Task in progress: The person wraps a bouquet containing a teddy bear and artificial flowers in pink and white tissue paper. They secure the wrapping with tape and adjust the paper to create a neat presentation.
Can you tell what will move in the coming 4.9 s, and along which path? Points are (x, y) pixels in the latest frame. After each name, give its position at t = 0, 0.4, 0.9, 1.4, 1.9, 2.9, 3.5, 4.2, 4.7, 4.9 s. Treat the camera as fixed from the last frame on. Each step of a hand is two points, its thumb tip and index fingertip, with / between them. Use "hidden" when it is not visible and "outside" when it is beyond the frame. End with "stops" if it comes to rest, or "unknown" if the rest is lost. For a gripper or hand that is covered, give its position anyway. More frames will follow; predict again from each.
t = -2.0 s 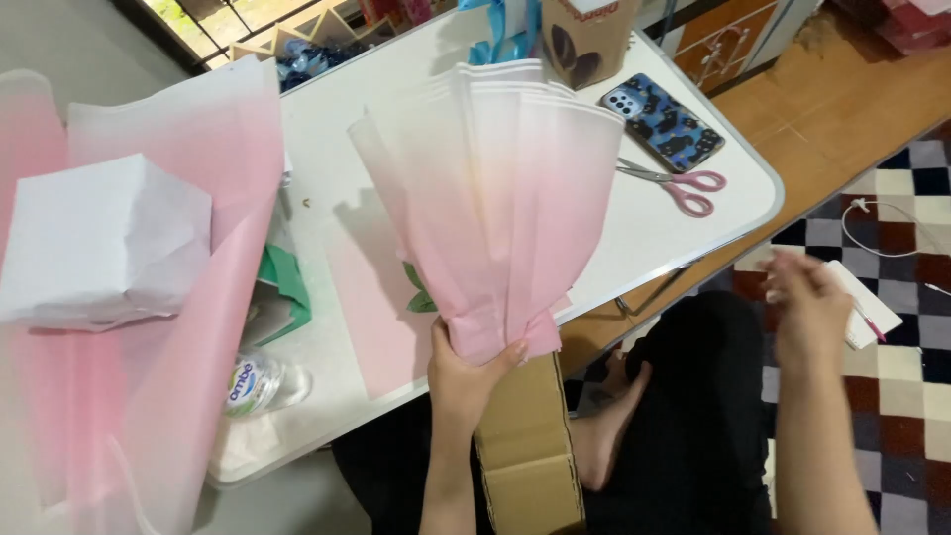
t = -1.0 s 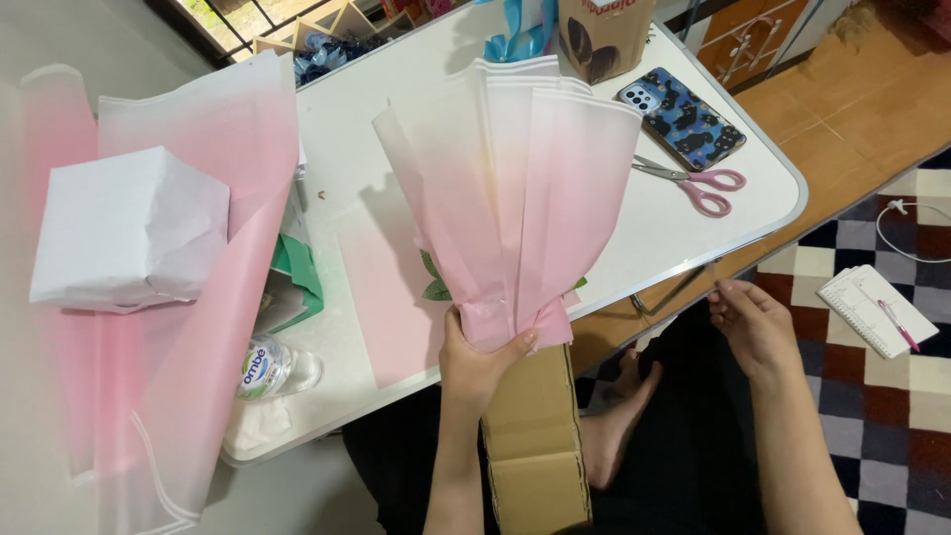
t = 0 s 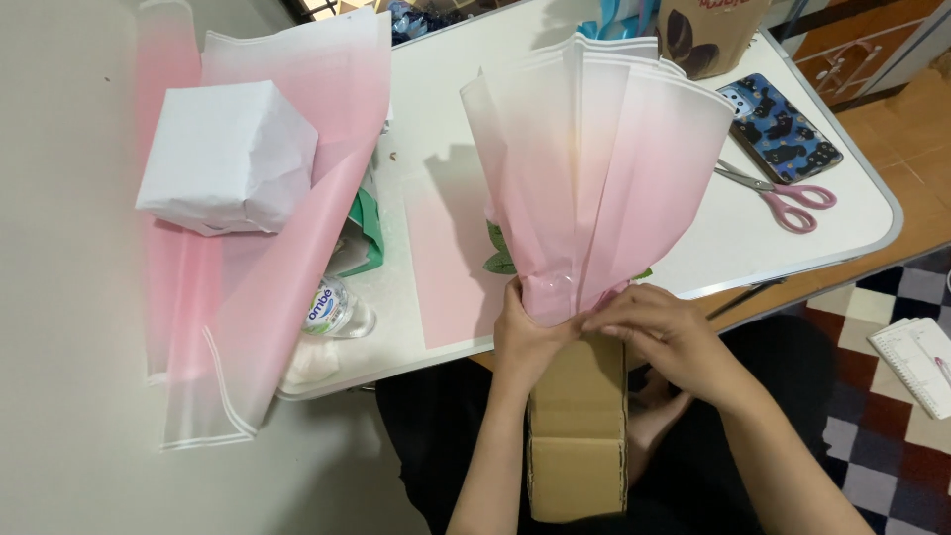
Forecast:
right hand: (602, 328)/(583, 322) (613, 291)/(614, 288) (612, 290)/(626, 296) (611, 293)/(635, 296) (627, 305)/(633, 303) (648, 322)/(651, 309) (626, 312)/(605, 312) (651, 312)/(641, 313) (645, 317)/(643, 311) (649, 326)/(642, 311)

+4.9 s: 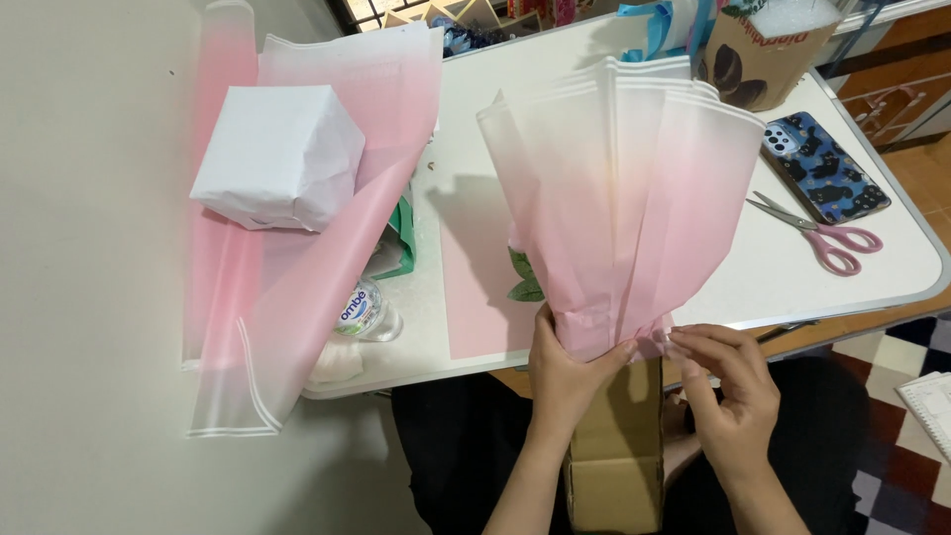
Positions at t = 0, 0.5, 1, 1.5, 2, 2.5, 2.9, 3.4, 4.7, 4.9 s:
right hand: (681, 357)/(676, 340) (645, 365)/(685, 346) (672, 338)/(697, 320) (655, 345)/(659, 337) (684, 329)/(682, 318) (699, 317)/(685, 317) (663, 342)/(662, 327) (607, 366)/(641, 329) (654, 338)/(666, 265) (645, 336)/(667, 269)

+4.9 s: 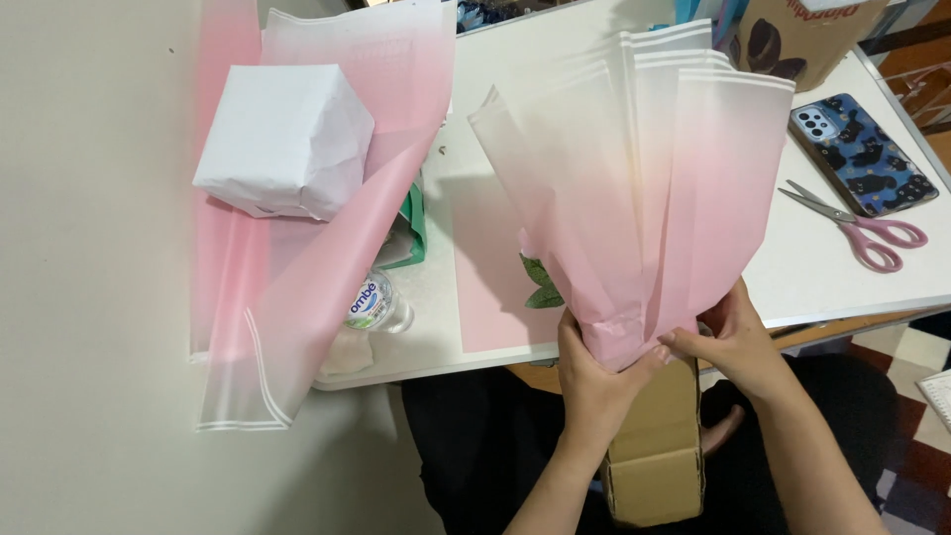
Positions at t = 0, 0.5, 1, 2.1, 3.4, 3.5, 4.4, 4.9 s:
teddy bear and flower bouquet with pink paper and cardboard base: (645, 275) (648, 271) (651, 268) (648, 273) (654, 279) (655, 277) (712, 274) (677, 259)
left hand: (664, 353)/(578, 297) (668, 352)/(582, 295) (667, 351)/(580, 295) (668, 356)/(580, 297) (671, 350)/(591, 295) (668, 344)/(597, 292) (664, 338)/(641, 282) (655, 374)/(611, 285)
right hand: (666, 335)/(691, 264) (654, 335)/(718, 240) (638, 337)/(788, 248) (726, 336)/(725, 317) (738, 369)/(726, 357) (724, 395)/(702, 365) (719, 374)/(717, 303) (677, 383)/(746, 314)

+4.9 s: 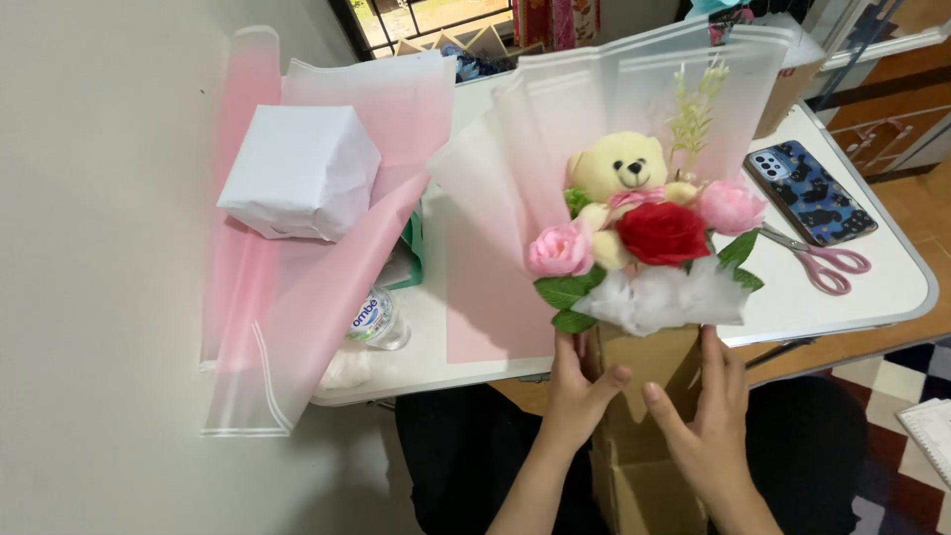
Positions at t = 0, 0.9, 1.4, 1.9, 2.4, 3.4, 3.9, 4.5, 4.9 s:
teddy bear and flower bouquet with pink paper and cardboard base: (646, 275) (687, 307) (653, 319) (663, 315) (670, 309) (669, 298) (668, 302) (599, 275) (578, 285)
left hand: (627, 368)/(590, 299) (541, 282)/(497, 239) (517, 270)/(500, 234) (469, 247)/(455, 224) (517, 273)/(496, 285) (529, 299)/(505, 272) (466, 259)/(459, 230) (601, 351)/(555, 306) (565, 334)/(540, 295)
right hand: (651, 389)/(710, 326) (742, 399)/(759, 358) (725, 404)/(751, 348) (728, 399)/(742, 343) (729, 388)/(740, 359) (726, 379)/(722, 347) (705, 389)/(711, 358) (649, 364)/(653, 318) (680, 355)/(677, 323)

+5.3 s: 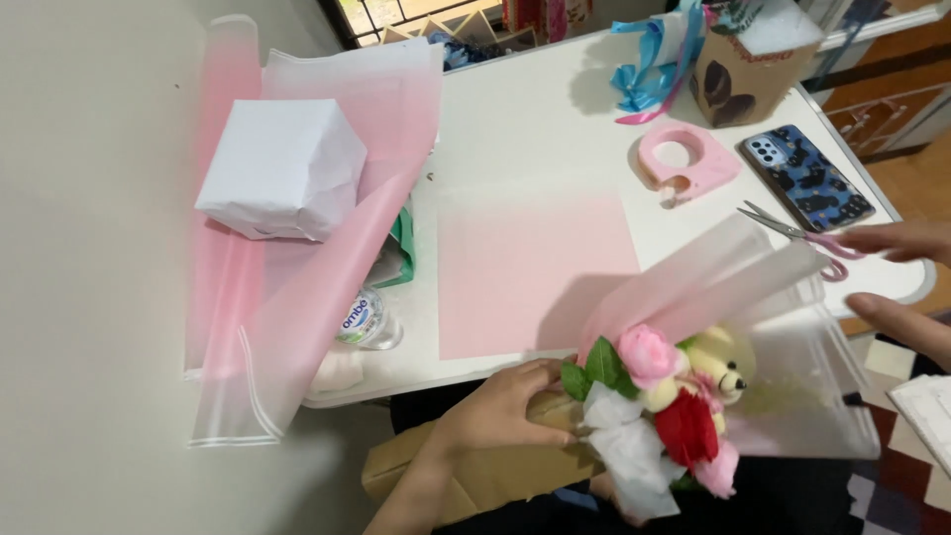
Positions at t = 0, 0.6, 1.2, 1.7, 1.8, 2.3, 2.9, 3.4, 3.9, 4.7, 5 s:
teddy bear and flower bouquet with pink paper and cardboard base: (646, 416) (634, 471) (624, 463) (624, 437) (630, 442) (618, 294) (647, 322) (640, 308) (628, 292) (642, 300) (655, 297)
left hand: (572, 442)/(586, 372) (567, 477)/(594, 402) (567, 474)/(590, 424) (589, 456)/(590, 382) (595, 458)/(595, 387) (585, 370)/(534, 301) (648, 376)/(574, 335) (635, 379)/(577, 333) (618, 386)/(587, 345) (631, 387)/(607, 334) (633, 387)/(603, 341)
right hand: (843, 300)/(852, 231) (785, 418)/(734, 392) (775, 434)/(720, 407) (730, 386)/(710, 357) (713, 386)/(659, 359) (736, 492)/(713, 422) (590, 364)/(622, 317) (626, 357)/(635, 317) (645, 346)/(641, 319) (627, 352)/(669, 294) (608, 356)/(638, 300)

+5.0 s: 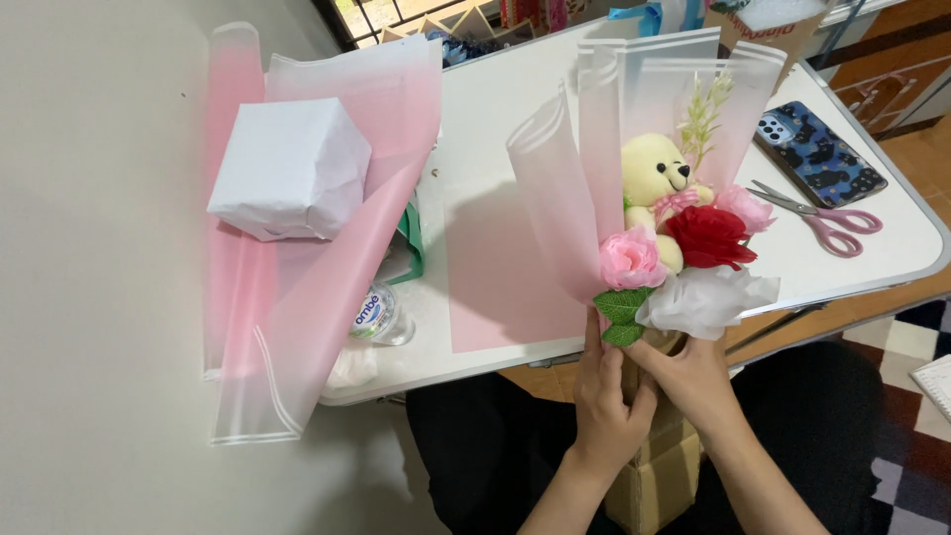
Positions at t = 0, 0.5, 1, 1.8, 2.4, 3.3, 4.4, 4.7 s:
teddy bear and flower bouquet with pink paper and cardboard base: (666, 267) (657, 266) (660, 259) (638, 271) (593, 231) (582, 222) stops
pink tape dispenser: (708, 139) (708, 139) (708, 139) (708, 139) (708, 139) (679, 130) (944, 63) (822, 152)
left hand: (648, 365)/(615, 320) (640, 361)/(613, 315) (655, 358)/(613, 307) (638, 355)/(590, 307) (570, 268)/(521, 248) (569, 330)/(598, 296) (723, 288)/(738, 267) (695, 326)/(705, 296)
right hand: (621, 336)/(649, 281) (627, 326)/(658, 274) (631, 324)/(664, 270) (677, 356)/(695, 298) (668, 354)/(657, 330) (675, 219)/(679, 197) (816, 346)/(821, 326) (739, 332)/(715, 320)

